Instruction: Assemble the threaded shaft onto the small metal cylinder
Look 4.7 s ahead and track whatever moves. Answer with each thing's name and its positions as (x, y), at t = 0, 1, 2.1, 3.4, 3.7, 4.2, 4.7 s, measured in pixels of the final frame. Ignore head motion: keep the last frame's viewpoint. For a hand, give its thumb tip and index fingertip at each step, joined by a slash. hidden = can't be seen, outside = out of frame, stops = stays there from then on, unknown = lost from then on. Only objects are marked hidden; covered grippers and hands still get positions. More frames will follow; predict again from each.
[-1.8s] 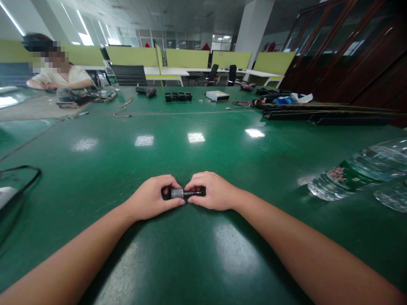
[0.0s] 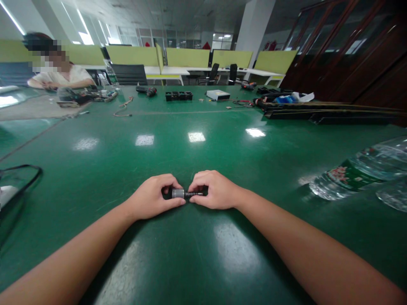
right hand: (192, 200)/(191, 196) (193, 198)/(193, 196) (197, 191)/(197, 189) (199, 192)/(198, 190) (196, 194)/(188, 188) (195, 195)/(189, 192) (194, 196)/(188, 192)

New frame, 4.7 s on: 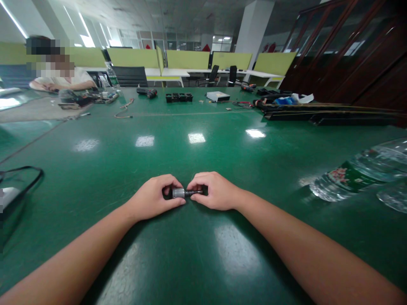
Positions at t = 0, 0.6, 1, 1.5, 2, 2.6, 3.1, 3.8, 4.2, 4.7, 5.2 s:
right hand: (194, 198)/(189, 194) (192, 199)/(187, 194) (193, 198)/(189, 195) (193, 199)/(192, 196) (193, 199)/(194, 196) (195, 199)/(195, 196) (196, 198)/(196, 195) (198, 196)/(198, 193) (201, 191)/(201, 189) (201, 192)/(201, 190) (194, 197)/(187, 189)

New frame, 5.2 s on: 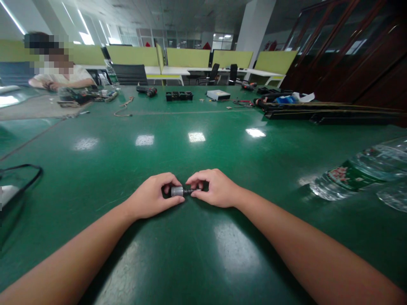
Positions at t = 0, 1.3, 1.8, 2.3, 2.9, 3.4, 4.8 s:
right hand: (194, 195)/(186, 188) (194, 195)/(188, 192) (193, 195)/(189, 192) (192, 196)/(185, 192) (194, 196)/(189, 193) (194, 196)/(191, 194) (195, 195)/(195, 193)

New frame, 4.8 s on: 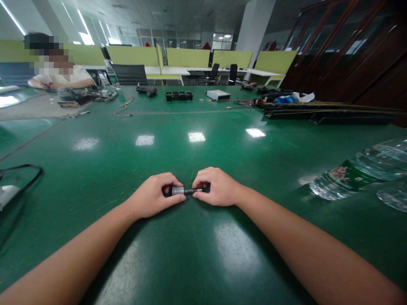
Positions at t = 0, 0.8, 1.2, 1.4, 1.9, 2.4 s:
right hand: (195, 195)/(195, 192) (199, 193)/(199, 191) (204, 187)/(204, 185) (205, 188)/(204, 186) (198, 194)/(195, 191) (194, 195)/(189, 192)

